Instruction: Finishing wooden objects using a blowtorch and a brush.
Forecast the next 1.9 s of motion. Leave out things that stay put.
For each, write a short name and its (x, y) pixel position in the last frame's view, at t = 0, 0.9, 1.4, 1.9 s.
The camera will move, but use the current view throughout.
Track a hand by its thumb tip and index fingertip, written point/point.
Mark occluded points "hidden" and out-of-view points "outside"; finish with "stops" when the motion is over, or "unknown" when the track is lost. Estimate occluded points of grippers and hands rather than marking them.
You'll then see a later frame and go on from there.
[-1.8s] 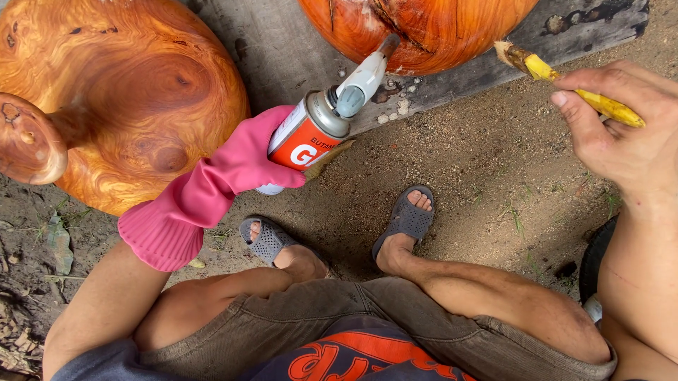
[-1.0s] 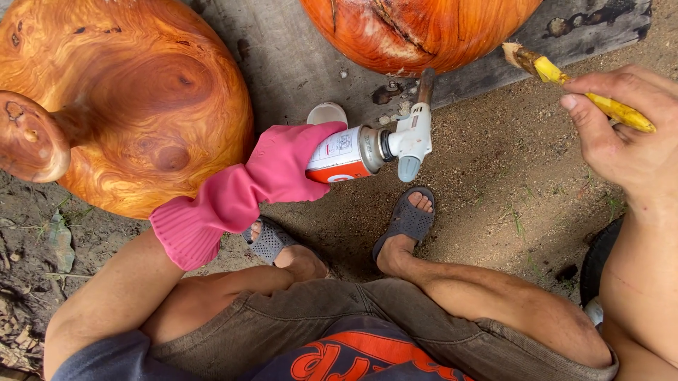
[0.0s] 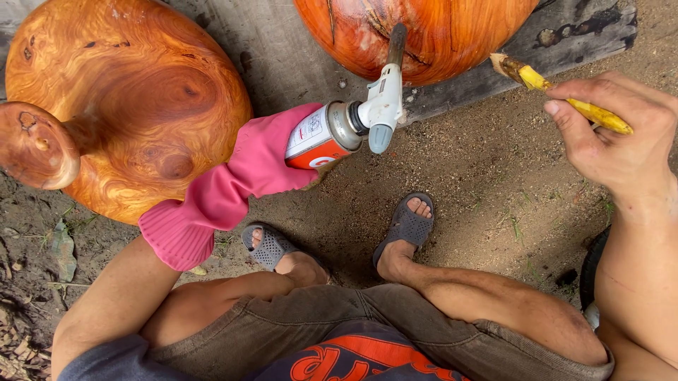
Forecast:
butane gas blowtorch: (339, 127) (310, 87) (290, 67) (249, 112)
yellow-handled paintbrush: (553, 90) (559, 92) (558, 90) (409, 145)
left hand: (315, 180)/(325, 110) (301, 150)/(293, 76) (293, 133)/(276, 59) (258, 183)/(255, 109)
right hand: (556, 100)/(558, 91) (555, 101)/(562, 91) (558, 101)/(563, 90) (408, 159)/(406, 145)

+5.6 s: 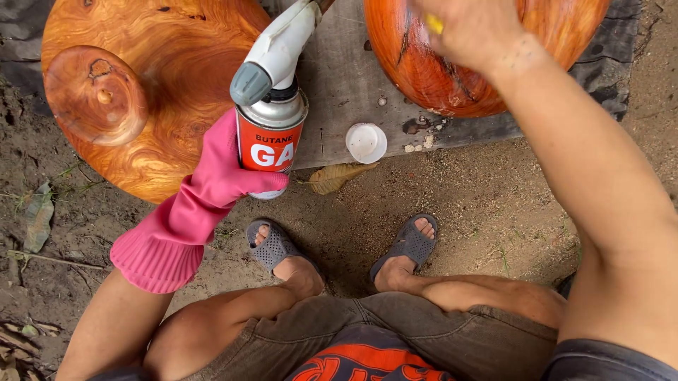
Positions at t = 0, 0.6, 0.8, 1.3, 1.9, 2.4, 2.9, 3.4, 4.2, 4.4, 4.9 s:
butane gas blowtorch: (271, 111) (332, 70) (334, 64) (327, 79) (330, 95) (335, 106) (338, 115) (337, 133) (331, 117) (331, 108) (323, 81)
yellow-handled paintbrush: hidden (505, 256) (515, 246) (518, 254) (515, 256) (512, 260) (516, 267) stops
left hand: (282, 183)/(278, 111) (328, 130)/(340, 79) (328, 118)/(344, 67) (319, 137)/(331, 90) (320, 153)/(336, 102) (320, 164)/(339, 119) (321, 172)/(340, 129) (318, 184)/(335, 138) (315, 169)/(330, 116) (316, 162)/(332, 110) (312, 140)/(326, 83)

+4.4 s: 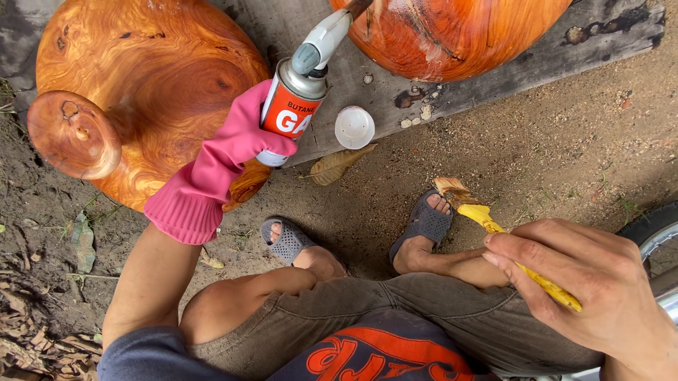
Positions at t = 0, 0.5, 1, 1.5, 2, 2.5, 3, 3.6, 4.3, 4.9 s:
butane gas blowtorch: (296, 93) (282, 67) (305, 94) (291, 79) (294, 92) (333, 114) (335, 102) (314, 77) (298, 50) (299, 41)
yellow-handled paintbrush: (501, 236) (506, 239) (509, 240) (506, 239) (507, 239) (504, 238) (514, 245) stops
left hand: (290, 151)/(300, 95) (283, 130)/(288, 68) (294, 151)/(308, 97) (288, 140)/(295, 81) (287, 149)/(299, 91) (315, 172)/(328, 119) (317, 159)/(328, 97) (307, 139)/(313, 78) (297, 116)/(303, 54) (297, 108)/(304, 48)
right hand: (500, 262)/(495, 241) (507, 268)/(499, 242) (511, 272)/(502, 243) (507, 268)/(499, 240) (506, 268)/(498, 240) (506, 269)/(496, 241) (513, 275)/(506, 245) (517, 276)/(505, 243) (514, 269)/(506, 240) (522, 275)/(511, 242)

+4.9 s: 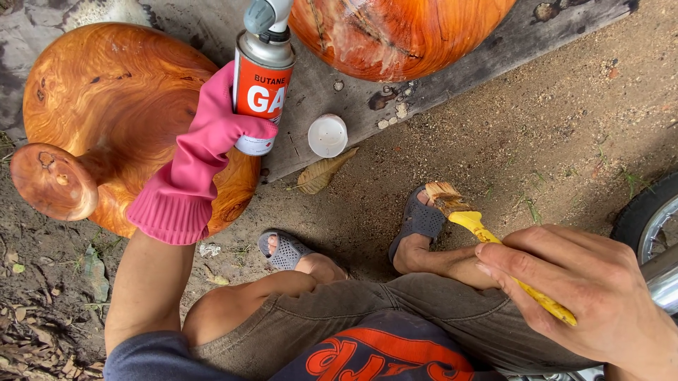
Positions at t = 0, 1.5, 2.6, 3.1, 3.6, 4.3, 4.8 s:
butane gas blowtorch: (263, 69) (290, 80) (336, 121) (354, 140) (283, 115) (246, 130) (240, 131)
yellow-handled paintbrush: (493, 244) (499, 248) (503, 252) (498, 249) (445, 124) (411, 104) (391, 132)
left hand: (270, 132)/(270, 73) (289, 145)/(293, 80) (313, 176)/(321, 111) (325, 185)/(343, 125) (284, 175)/(276, 109) (252, 185)/(240, 123) (251, 188)/(238, 123)
right hand: (503, 279)/(485, 247) (506, 283)/(491, 251) (508, 288)/(497, 256) (505, 285)/(491, 255) (442, 140)/(439, 134) (417, 118)/(413, 119) (403, 134)/(396, 130)

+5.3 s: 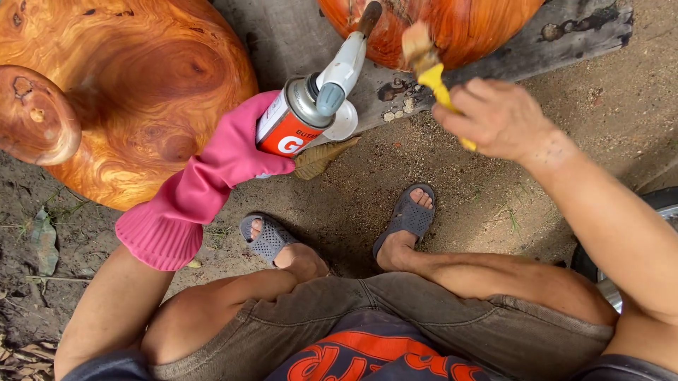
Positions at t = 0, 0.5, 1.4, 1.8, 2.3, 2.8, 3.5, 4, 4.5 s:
butane gas blowtorch: (303, 109) (356, 127) (345, 128) (336, 126) (352, 138) (366, 142) (355, 114) (346, 111) (366, 125)
yellow-handled paintbrush: (438, 86) (446, 160) (445, 163) (444, 164) (447, 163) stops
left hand: (291, 169)/(293, 99) (322, 173)/(340, 111) (316, 176)/(333, 113) (307, 173)/(318, 109) (319, 179)/(335, 118) (327, 182)/(350, 121) (323, 162)/(337, 95) (319, 161)/(330, 92) (330, 170)/(351, 104)
right hand: (450, 113)/(443, 104) (441, 164)/(443, 162) (443, 165)/(443, 164) (444, 164)/(445, 163) (447, 165)/(448, 164) (449, 167)/(448, 165) stops

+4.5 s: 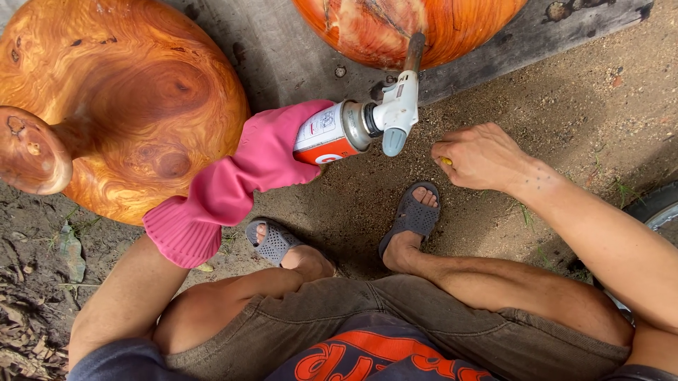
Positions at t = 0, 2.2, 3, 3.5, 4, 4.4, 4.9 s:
butane gas blowtorch: (350, 127) (232, 94) (254, 103) (314, 125) (289, 111) (311, 123) (303, 121)
yellow-handled paintbrush: (445, 160) outside (441, 115) (505, 87) (497, 81) (501, 77) (507, 76)
left hand: (315, 174)/(333, 106) (241, 159)/(219, 88) (251, 168)/(242, 93) (286, 176)/(298, 112) (275, 165)/(276, 98) (285, 177)/(294, 110) (280, 175)/(287, 111)
right hand: (448, 163)/(444, 162) outside (460, 144)/(435, 125) (505, 103)/(501, 95) (496, 98)/(492, 89) (500, 95)/(498, 88) (508, 95)/(503, 83)

